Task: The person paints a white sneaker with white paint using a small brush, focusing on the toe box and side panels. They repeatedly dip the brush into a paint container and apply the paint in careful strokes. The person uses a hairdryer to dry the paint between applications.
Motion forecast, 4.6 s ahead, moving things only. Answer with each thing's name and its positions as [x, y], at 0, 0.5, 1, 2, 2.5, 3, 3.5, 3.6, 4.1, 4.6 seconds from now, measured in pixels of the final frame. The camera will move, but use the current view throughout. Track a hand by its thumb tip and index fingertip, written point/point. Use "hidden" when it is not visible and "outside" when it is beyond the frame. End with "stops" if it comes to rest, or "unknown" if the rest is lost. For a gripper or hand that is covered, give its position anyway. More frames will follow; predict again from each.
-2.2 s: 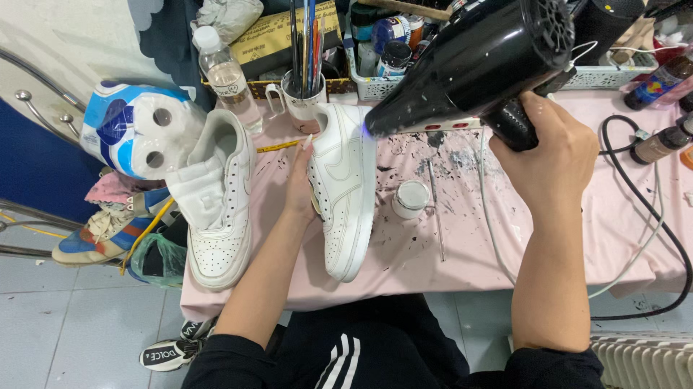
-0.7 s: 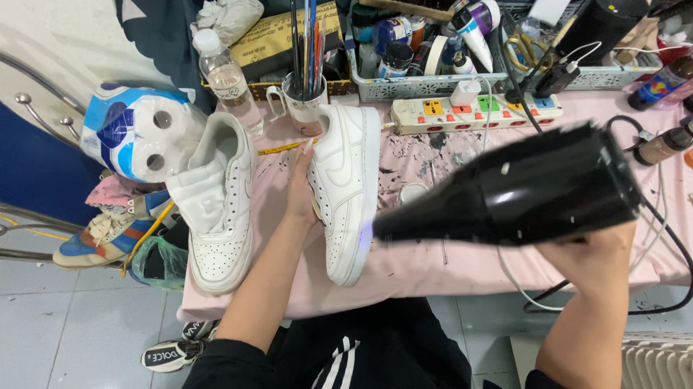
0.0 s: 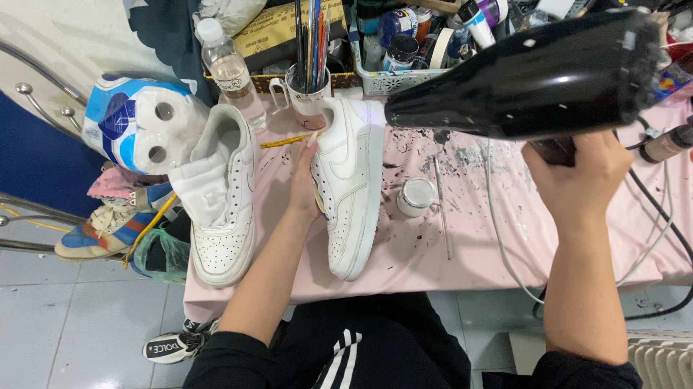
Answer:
white sneaker: [348, 186] [348, 187] [350, 188] [351, 189] [350, 189] [350, 190] [352, 190] [353, 192] [358, 180] [366, 157]
black hairdryer: [541, 81] [529, 196] [549, 140] [546, 155] [539, 93] [534, 100] [522, 138] [527, 100] [555, 108] [542, 142]
left hand: [316, 144]/[335, 134] [315, 143]/[327, 130] [314, 147]/[326, 132] [317, 144]/[330, 131] [316, 145]/[329, 132] [316, 145]/[328, 130] [317, 146]/[331, 132] [320, 146]/[332, 135] [330, 133]/[334, 138] [362, 103]/[363, 116]
right hand: [537, 148]/[553, 137] [535, 214]/[551, 196] [539, 187]/[554, 173] [539, 209]/[552, 200] [535, 158]/[558, 142] [533, 166]/[556, 153] [523, 194]/[547, 179] [524, 164]/[550, 147] [539, 164]/[551, 170] [538, 180]/[567, 167]

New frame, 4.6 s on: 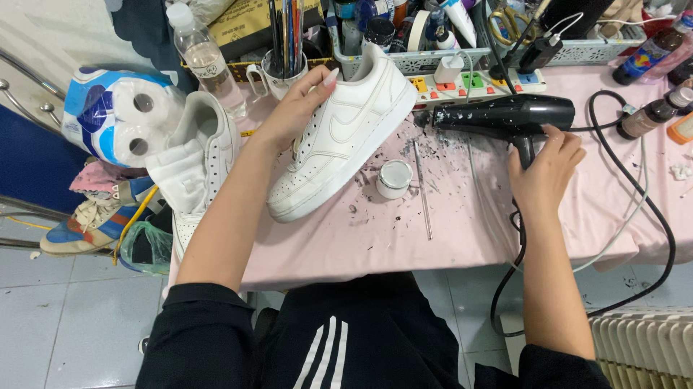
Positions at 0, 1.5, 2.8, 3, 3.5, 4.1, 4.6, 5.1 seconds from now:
white sneaker: [341, 135] [337, 155] [351, 134] [347, 128] [360, 104] [380, 81] stops
clear-handled paintbrush: [422, 189] hidden [381, 180] [388, 165] [430, 105] [487, 72] [512, 130] [472, 133]
left hand: [334, 80]/[336, 94] [331, 103]/[335, 110] [340, 71]/[337, 83] [351, 45]/[342, 55] [376, 73]/[372, 32] [382, 134]/[374, 80] [394, 125]/[380, 74] [394, 130]/[382, 79]
right hand: [512, 153]/[537, 138] [444, 164]/[436, 165] [360, 191]/[378, 200] [355, 180]/[378, 186] [364, 145]/[403, 147] [467, 107]/[471, 107] [482, 136]/[479, 146] [444, 142]/[449, 144]

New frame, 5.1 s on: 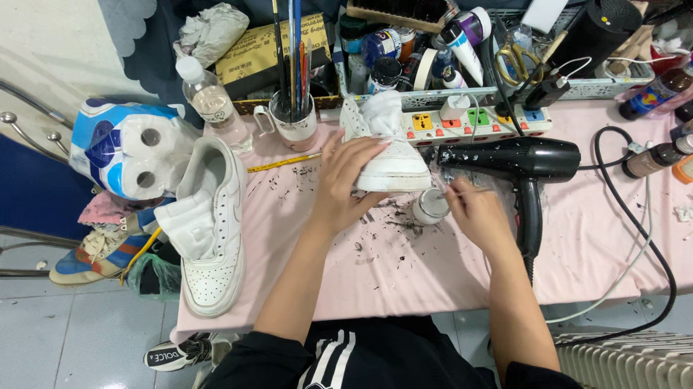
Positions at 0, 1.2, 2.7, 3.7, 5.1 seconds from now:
white sneaker: [387, 146] [397, 155] [395, 154] stops
clear-handled paintbrush: [476, 191] [544, 255] [538, 264] [540, 276] [562, 246]
left hand: [395, 193]/[382, 146] [415, 207]/[403, 157] [408, 205]/[397, 159] [410, 206]/[398, 161] [407, 211]/[394, 163]
right hand: [448, 191]/[453, 192] [507, 233]/[532, 231] [511, 241]/[536, 240] [482, 240]/[508, 242] [531, 215]/[554, 228]

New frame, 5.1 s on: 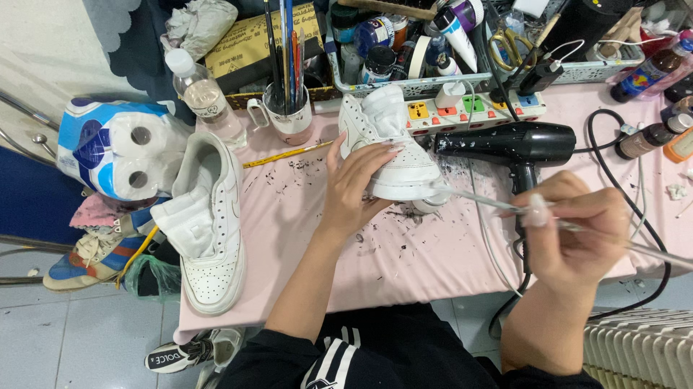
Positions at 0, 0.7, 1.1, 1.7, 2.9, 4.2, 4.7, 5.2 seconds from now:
clear-handled paintbrush: [563, 225] [557, 218] [519, 217] [526, 205] [513, 227] [512, 260] [520, 248] [575, 224]
left hand: [407, 199]/[394, 152] [401, 195]/[385, 154] [386, 190]/[365, 153] [386, 189]/[367, 153] [395, 195]/[372, 155] [390, 193]/[374, 157] [395, 195]/[376, 157] [397, 197]/[375, 160]
right hand: [532, 196]/[555, 207] [523, 192]/[540, 208] [495, 201]/[514, 209] [521, 183]/[518, 202] [502, 206]/[510, 218] [457, 217]/[475, 234] [478, 213]/[489, 230] [553, 185]/[558, 211]

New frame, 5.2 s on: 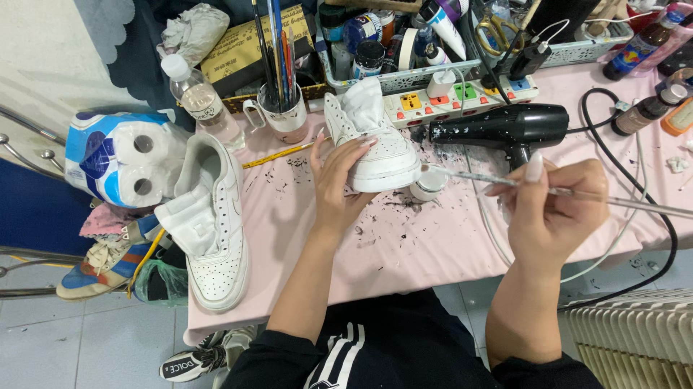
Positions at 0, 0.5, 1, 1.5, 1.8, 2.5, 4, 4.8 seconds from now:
white sneaker: [374, 136] [370, 135] [368, 134] [361, 131] [358, 131] [361, 132] [359, 132] [368, 137]
clear-handled paintbrush: [558, 191] [542, 186] [505, 185] [470, 160] [459, 158] [511, 187] [500, 206] [497, 220]
left hand: [389, 183]/[364, 148] [381, 178]/[357, 146] [378, 178]/[351, 146] [367, 172]/[340, 143] [370, 175]/[341, 144] [370, 176]/[344, 145] [371, 176]/[344, 144] [380, 188]/[359, 147]
right hand: [534, 156]/[541, 181] [507, 159]/[516, 183] [494, 165]/[500, 180] [449, 161]/[463, 160] [436, 161]/[450, 158] [497, 170]/[506, 182] [481, 183]/[499, 189] [459, 196]/[480, 205]

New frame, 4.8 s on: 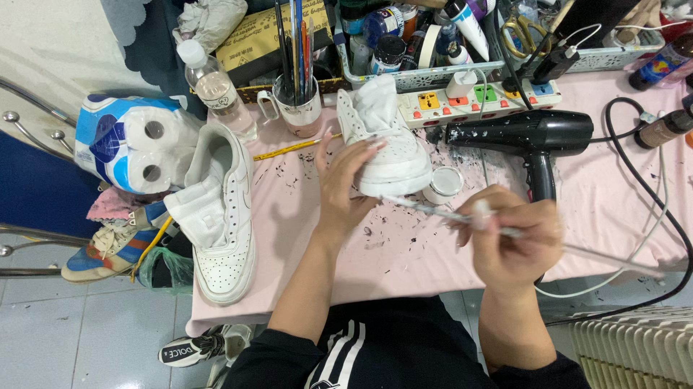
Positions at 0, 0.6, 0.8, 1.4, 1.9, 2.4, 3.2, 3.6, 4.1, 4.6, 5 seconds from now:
white sneaker: [384, 137] [390, 142] [390, 143] [388, 144] [390, 143] [378, 141] [367, 141] stops
clear-handled paintbrush: [520, 233] [531, 239] [545, 224] [533, 264] [531, 242] [535, 224] [461, 247] [495, 255] [500, 248] [536, 205] [468, 248]
left hand: [394, 190]/[375, 147] [409, 198]/[387, 154] [408, 197]/[387, 155] [410, 199]/[385, 157] [407, 195]/[380, 154] [391, 194]/[363, 151] [376, 188]/[345, 155] [382, 194]/[350, 154] [382, 195]/[349, 154] [380, 195]/[348, 155] [377, 195]/[342, 155]
right hand: [480, 206]/[502, 216] [488, 204]/[506, 214] [510, 192]/[529, 201] [497, 221]/[511, 233] [497, 217]/[512, 230] [497, 197]/[511, 208] [441, 224]/[464, 230] [448, 213]/[473, 228] [450, 214]/[473, 222] [506, 180]/[520, 197] [436, 221]/[453, 229]

